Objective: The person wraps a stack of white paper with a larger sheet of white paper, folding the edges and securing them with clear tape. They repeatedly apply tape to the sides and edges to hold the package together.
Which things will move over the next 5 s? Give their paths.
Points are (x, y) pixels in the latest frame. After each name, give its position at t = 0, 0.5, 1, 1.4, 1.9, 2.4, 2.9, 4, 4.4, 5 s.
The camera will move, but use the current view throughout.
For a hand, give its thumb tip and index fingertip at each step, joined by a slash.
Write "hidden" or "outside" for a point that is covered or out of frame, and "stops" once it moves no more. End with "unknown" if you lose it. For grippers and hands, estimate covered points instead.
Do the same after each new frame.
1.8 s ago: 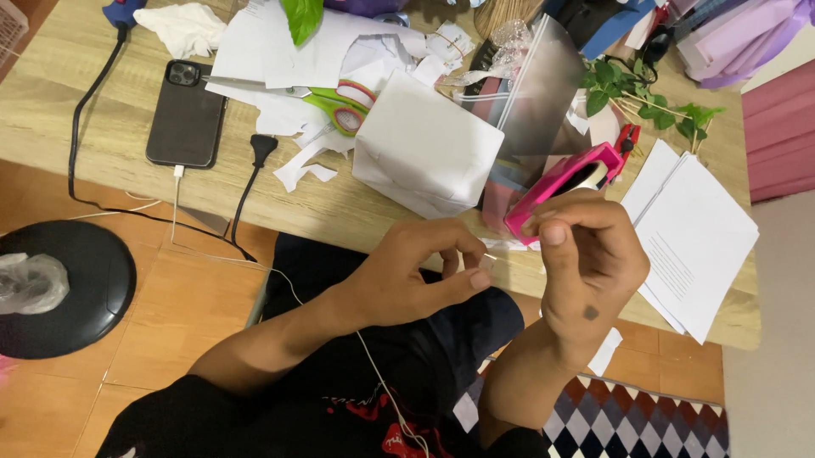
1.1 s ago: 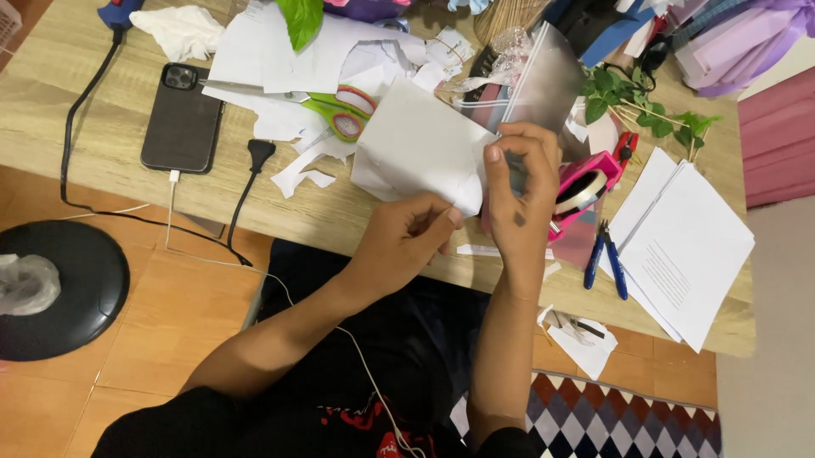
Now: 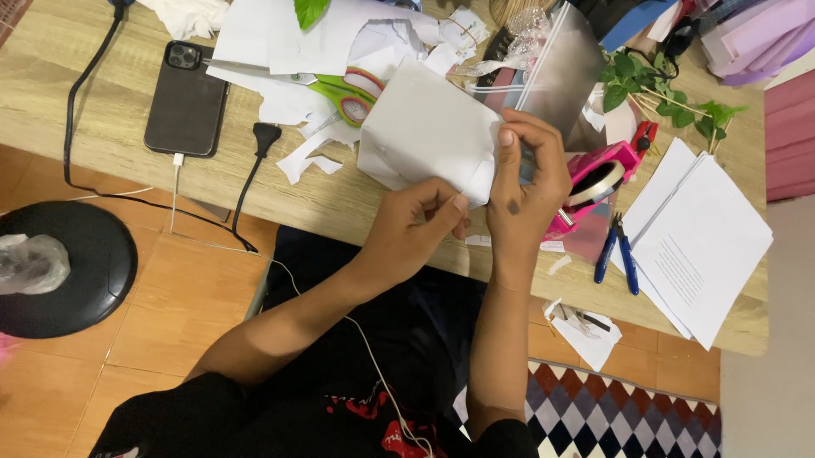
white paper-wrapped package: (428, 130) (429, 131) (428, 134) (431, 138) (433, 135) (437, 135) (450, 142) (430, 142) stops
left hand: (468, 199)/(472, 222) (467, 193)/(469, 220) (460, 204)/(455, 232) (459, 209)/(454, 234) (446, 215)/(432, 240) (427, 195)/(422, 221) (409, 172)/(414, 158) (558, 249)/(592, 221) (587, 196)/(598, 163) (547, 252)/(546, 197)
right hand: (510, 126)/(503, 128) (513, 127)/(506, 130) (515, 127)/(524, 99) (485, 137)/(504, 102) (487, 130)/(499, 107) (523, 140)/(526, 108) (444, 217)/(536, 163) (573, 238)/(570, 238) (566, 234)/(571, 237) (560, 232)/(569, 233)

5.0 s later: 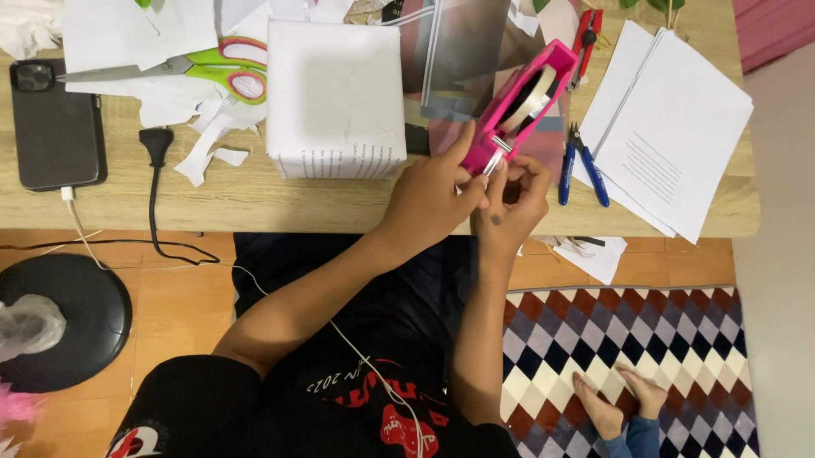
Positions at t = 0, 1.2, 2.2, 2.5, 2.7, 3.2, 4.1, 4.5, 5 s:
pink tape dispenser: (518, 108) (497, 108) stops
strip of clear tape: (490, 172) (401, 205) (388, 212) (384, 216) (375, 205) (360, 169) (339, 137) (340, 133) (346, 133)
left hand: (484, 188)/(474, 126) (390, 208)/(399, 211) (370, 235)/(378, 234) (363, 246)/(373, 247) (344, 227)/(354, 207) (350, 199)/(366, 214) (343, 165)/(361, 182) (344, 167)/(347, 201) (339, 170)/(359, 192)
right hand: (502, 161)/(511, 160) (411, 189)/(412, 182) (406, 190)/(406, 188) (411, 182)/(412, 178) (399, 182)/(401, 176) (359, 134)/(361, 126) (326, 103)/(330, 100) (342, 88)/(364, 13) (348, 85)/(363, 26)

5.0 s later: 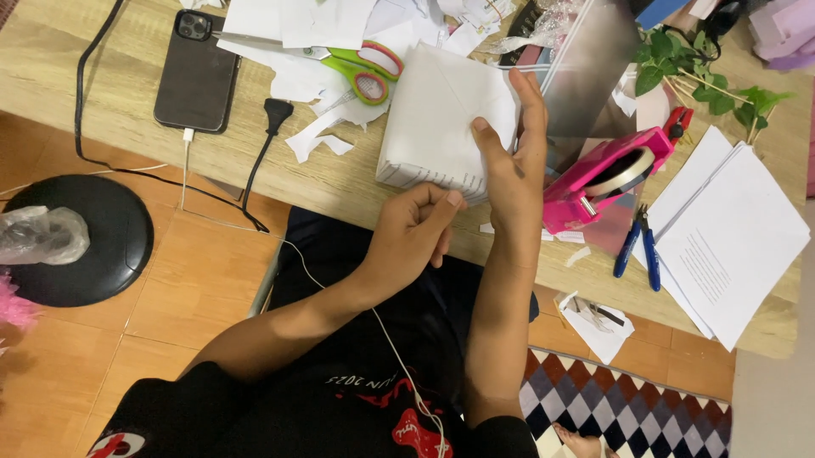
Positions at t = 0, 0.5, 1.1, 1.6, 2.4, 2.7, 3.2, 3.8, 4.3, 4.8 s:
clear tape piece with paper scrap: hidden hidden hidden hidden hidden hidden hidden (615, 296) (590, 294) (589, 294)
left hand: (456, 193)/(463, 218) (454, 193)/(448, 222) (451, 186)/(444, 218) (452, 186)/(440, 213) (446, 191)/(423, 211) (449, 194)/(427, 214) (461, 204)/(434, 218) (592, 254)/(593, 248) (581, 239)/(579, 244) (591, 223)/(590, 228)
right hand: (482, 121)/(512, 75) (481, 123)/(508, 80) (488, 124)/(504, 91) (489, 128)/(502, 93) (491, 126)/(500, 97) (539, 183)/(542, 166) (544, 200)/(615, 218) (685, 301)/(693, 292) (640, 287)/(633, 279) (618, 287)/(623, 282)

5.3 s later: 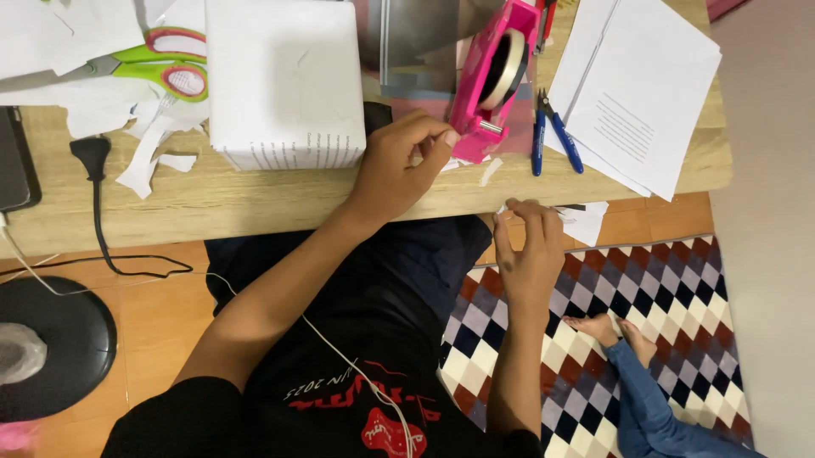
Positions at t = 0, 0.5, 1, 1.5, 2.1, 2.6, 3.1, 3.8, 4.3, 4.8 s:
clear tape piece with paper scrap: (503, 210) (523, 194) (495, 221) (489, 226) (506, 215) (567, 174) (463, 170) (473, 172) (455, 170) hidden
left hand: (451, 135)/(456, 142) (444, 136)/(449, 146) (443, 142)/(448, 154) (445, 141)/(453, 151) (445, 142)/(452, 152) (443, 146)/(447, 156) (445, 156)/(451, 162) (445, 173)/(460, 157) (438, 177)/(463, 165) (443, 174)/(446, 169)
right hand: (498, 213)/(510, 206) (531, 205)/(533, 204) (500, 226)/(498, 220) (496, 230)/(491, 224) (510, 215)/(503, 209) (577, 195)/(576, 182) (474, 181)/(476, 161) (470, 181)/(480, 175) (457, 174)/(464, 164) (432, 193)/(477, 174)

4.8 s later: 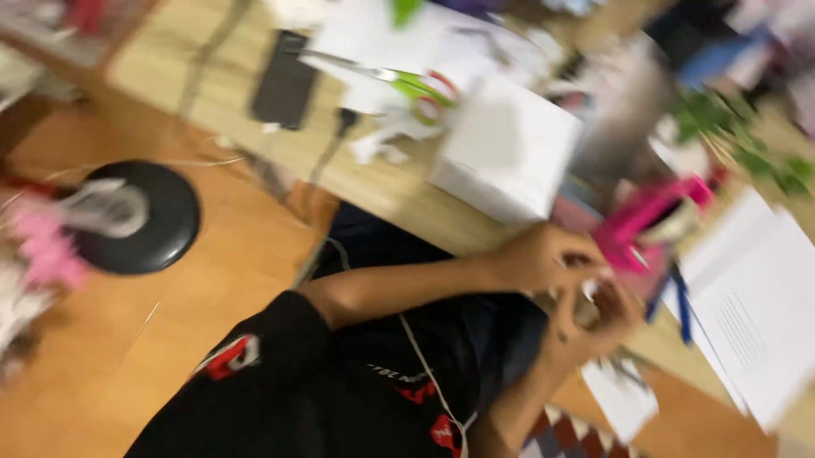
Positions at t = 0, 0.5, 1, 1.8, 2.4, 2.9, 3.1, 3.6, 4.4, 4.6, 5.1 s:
clear tape piece with paper scrap: hidden hidden hidden (542, 279) (572, 283) (550, 296) (538, 285) (492, 44) (476, 8) stops
left hand: (602, 270)/(606, 268) (548, 295)/(561, 290) (517, 279)/(518, 276) (543, 284)/(557, 277) (558, 311)/(583, 291) (538, 304)/(564, 269) (515, 265)/(538, 244) (492, 28)/(502, 35) outside/(479, 7) outside/(477, 14) outside/(476, 10)
right hand: (568, 281)/(622, 286) (549, 294)/(531, 274) (500, 281)/(528, 270) (527, 287)/(533, 291) (551, 297)/(566, 293) (545, 301)/(559, 307) (557, 295)/(564, 283) (525, 239)/(576, 205) (541, 242)/(574, 216) (543, 244)/(574, 218) (545, 245)/(567, 222)

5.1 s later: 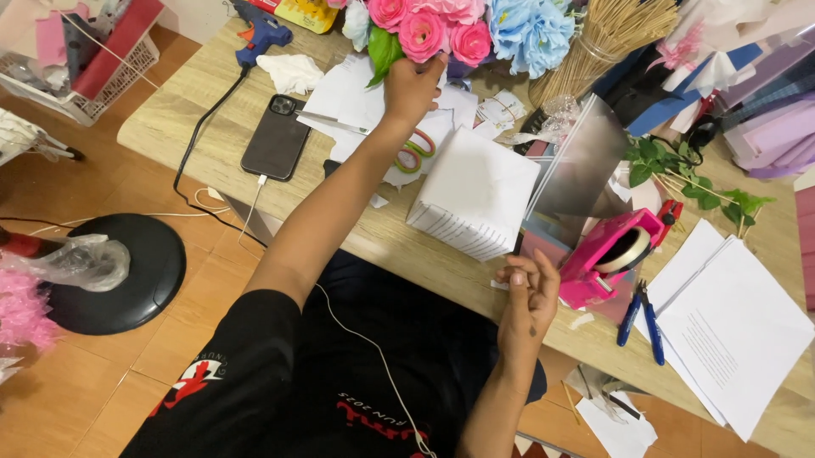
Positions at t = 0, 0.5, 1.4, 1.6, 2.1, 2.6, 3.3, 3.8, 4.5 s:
strip of clear tape: hidden hidden hidden hidden hidden hidden hidden (569, 291) (482, 292)
left hand: (445, 55)/(443, 76) (445, 57)/(439, 66) (448, 45)/(446, 62) (447, 62)/(447, 83) (545, 278)/(549, 269) (633, 262)/(634, 226) (625, 295)/(638, 273) (563, 288)/(558, 277) (483, 289)/(494, 287)
right hand: (518, 275)/(536, 252) (518, 275)/(533, 255) (517, 273)/(521, 257) (524, 274)/(523, 262) (618, 305)/(637, 297) (610, 296)/(621, 291) (609, 296)/(615, 288) (600, 292)/(616, 290) (486, 289)/(482, 280)

